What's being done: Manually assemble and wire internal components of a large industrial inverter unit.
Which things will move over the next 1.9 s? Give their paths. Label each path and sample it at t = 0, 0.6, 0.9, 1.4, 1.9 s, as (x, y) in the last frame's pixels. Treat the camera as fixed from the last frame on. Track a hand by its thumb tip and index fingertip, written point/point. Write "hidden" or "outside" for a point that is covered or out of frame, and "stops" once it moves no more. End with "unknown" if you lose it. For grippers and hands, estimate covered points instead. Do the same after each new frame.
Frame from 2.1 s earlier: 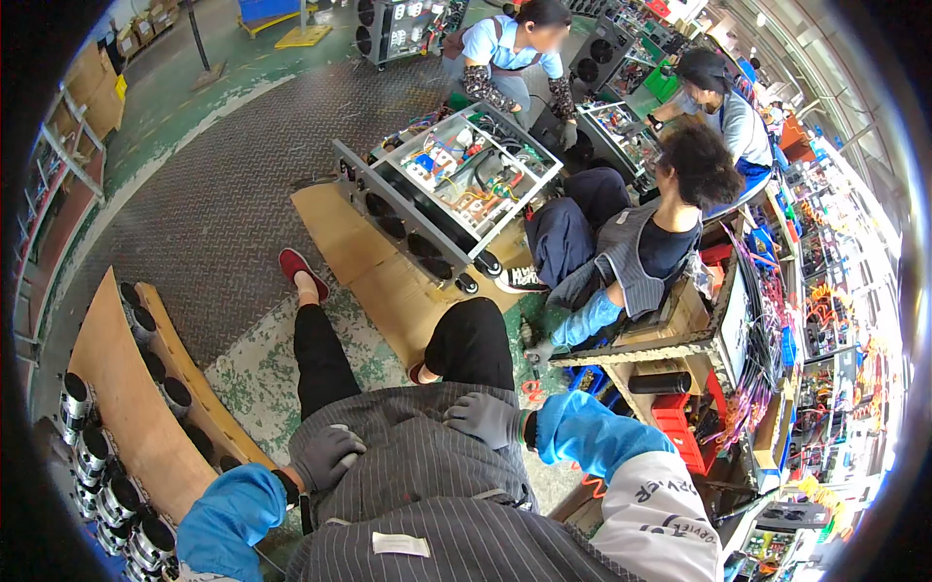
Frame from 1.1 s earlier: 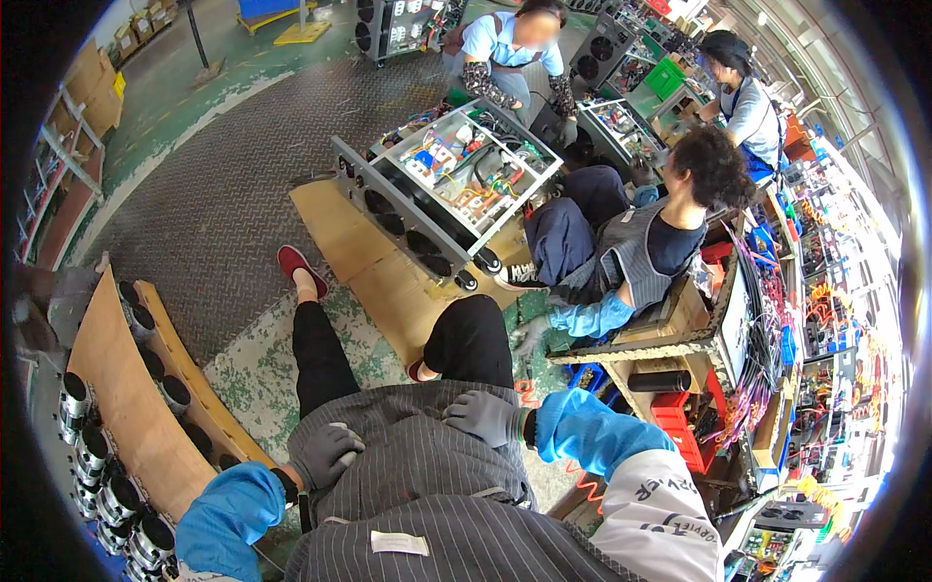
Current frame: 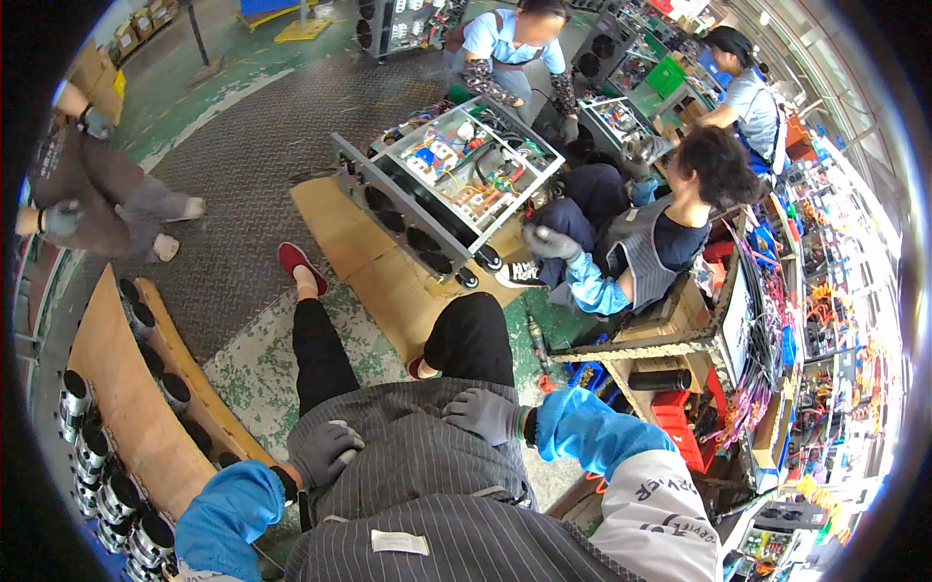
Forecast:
left hand: (355, 456)/(361, 448) (352, 450)/(359, 440) (342, 434)/(348, 422) (346, 321)/(343, 313) (361, 328)/(361, 319)

